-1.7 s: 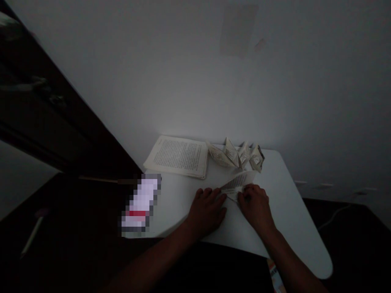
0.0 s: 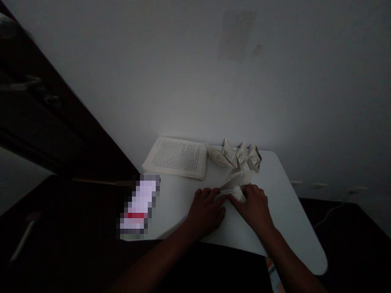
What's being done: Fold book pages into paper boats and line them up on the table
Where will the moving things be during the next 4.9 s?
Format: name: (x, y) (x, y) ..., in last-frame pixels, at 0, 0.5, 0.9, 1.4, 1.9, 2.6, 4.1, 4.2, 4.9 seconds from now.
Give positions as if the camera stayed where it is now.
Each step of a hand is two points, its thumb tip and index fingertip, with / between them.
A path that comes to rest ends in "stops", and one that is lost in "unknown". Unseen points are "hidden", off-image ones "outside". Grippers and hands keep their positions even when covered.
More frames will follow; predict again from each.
partly folded printed book page: (234, 189) (234, 190) (235, 191) (235, 191) (236, 192) (236, 193) (237, 198) (237, 197) (231, 196)
left hand: (224, 210)/(228, 197) (224, 210)/(227, 197) (224, 210)/(226, 196) (225, 210)/(227, 197) (225, 210)/(226, 197) (224, 210)/(226, 197) (221, 196)/(218, 196) (221, 195)/(219, 196) (217, 186)/(214, 177)
right hand: (230, 196)/(241, 192) (231, 197)/(240, 192) (233, 199)/(242, 193) (237, 201)/(244, 196) (244, 206)/(249, 201) (251, 211)/(250, 203) (248, 192)/(248, 190) (248, 191)/(248, 189) (249, 191)/(255, 179)

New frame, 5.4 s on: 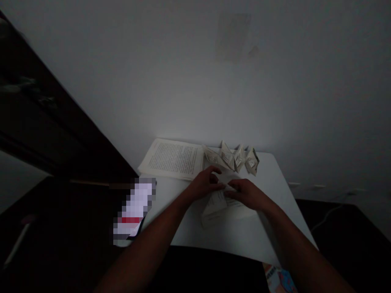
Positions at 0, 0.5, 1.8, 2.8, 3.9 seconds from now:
partly folded printed book page: (224, 203) (224, 201) (221, 201) (221, 201) (220, 196)
left hand: (223, 188)/(221, 177) (217, 187)/(221, 182) (218, 193)/(215, 193) (218, 198)/(211, 195) (214, 202)/(212, 206)
right hand: (226, 193)/(227, 195) (225, 189)/(229, 195) (224, 192)/(228, 192) (223, 197)/(227, 194) (225, 201)/(225, 206)

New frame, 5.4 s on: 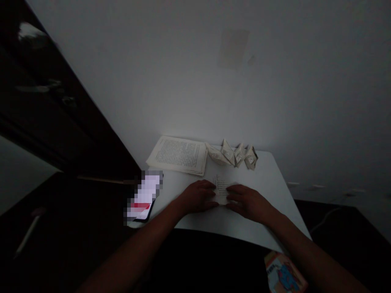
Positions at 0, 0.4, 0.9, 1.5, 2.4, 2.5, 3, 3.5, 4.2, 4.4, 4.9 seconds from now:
left hand: (217, 205)/(215, 198) (214, 200)/(212, 201) (216, 199)/(213, 200) (217, 195)/(212, 194) (206, 196)/(200, 188) (205, 195)/(198, 188) (198, 196)/(191, 192) (195, 194)/(192, 194) (222, 212)/(220, 194) (214, 199)/(219, 193) (212, 189)/(215, 186)
right hand: (229, 205)/(227, 202) (230, 206)/(228, 202) (225, 200)/(226, 201) (221, 195)/(225, 195) (227, 196)/(234, 194) (230, 196)/(237, 196) (240, 197)/(247, 202) (243, 196)/(247, 199) (234, 192)/(236, 189) (236, 191)/(235, 187) (234, 187)/(233, 180)

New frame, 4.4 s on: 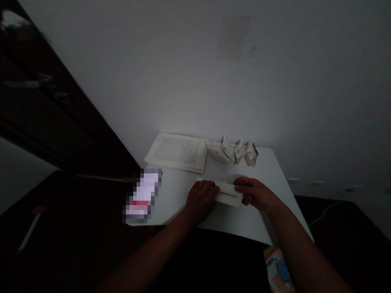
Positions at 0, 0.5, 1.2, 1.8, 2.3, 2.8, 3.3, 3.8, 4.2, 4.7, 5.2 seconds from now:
partly folded printed book page: (222, 190) (220, 181) (219, 179) (218, 192) (218, 192) (219, 189) (218, 186) stops
left hand: (214, 197)/(218, 190) (211, 186)/(214, 183) (198, 185)/(194, 168) (211, 206)/(214, 186) (214, 207)/(214, 190) (209, 198)/(208, 198) (213, 196)/(210, 195) (215, 193)/(210, 192) (215, 194)/(210, 192) (215, 194)/(209, 190) (213, 195)/(205, 188)
right hand: (236, 188)/(235, 184) (234, 184)/(233, 177) (233, 175)/(230, 174) (221, 191)/(219, 177) (225, 208)/(219, 188) (231, 203)/(228, 199) (222, 196)/(222, 195) (219, 193)/(226, 193) (220, 194)/(226, 195) (220, 194)/(225, 193) (219, 194)/(224, 191)

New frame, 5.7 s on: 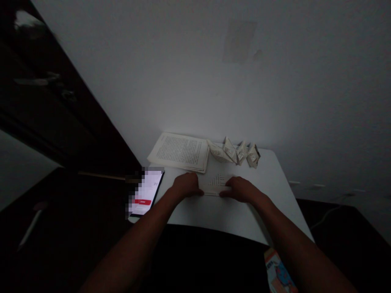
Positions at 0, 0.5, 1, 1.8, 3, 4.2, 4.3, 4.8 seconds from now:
partly folded printed book page: (216, 184) (217, 184) (222, 185) (224, 186) (222, 185) (224, 186) (223, 184) (217, 184)
left hand: (203, 195)/(195, 188) (210, 192)/(206, 191) (217, 196)/(216, 194) (217, 196)/(218, 195) (221, 201)/(223, 182) (214, 196)/(213, 183) (212, 195)/(209, 181) (210, 195)/(208, 184)
right hand: (221, 194)/(226, 190) (221, 195)/(226, 191) (226, 196)/(230, 190) (249, 196)/(250, 197) (225, 196)/(221, 182) (240, 191)/(239, 184) (237, 193)/(236, 185) (225, 184)/(223, 175)

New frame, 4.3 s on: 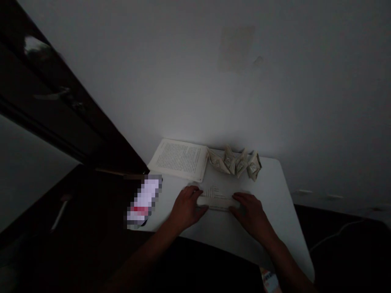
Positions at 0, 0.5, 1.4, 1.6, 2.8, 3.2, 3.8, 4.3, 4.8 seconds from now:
partly folded printed book page: (218, 197) (212, 197) (208, 203) (210, 200) stops
left hand: (205, 208)/(204, 193) (204, 207)/(203, 196) (197, 206)/(200, 200) (196, 205)/(199, 202) (197, 199)/(196, 197) (195, 195)/(195, 195) (201, 201)/(195, 194) (199, 198)/(195, 191) (194, 194)/(193, 190)
right hand: (232, 208)/(232, 198) (220, 197)/(219, 187) (211, 225)/(209, 209) (206, 211)/(201, 208) (206, 210)/(200, 201) (207, 209)/(201, 200) (207, 209)/(201, 200) (207, 209)/(202, 200) (202, 199)/(203, 200)

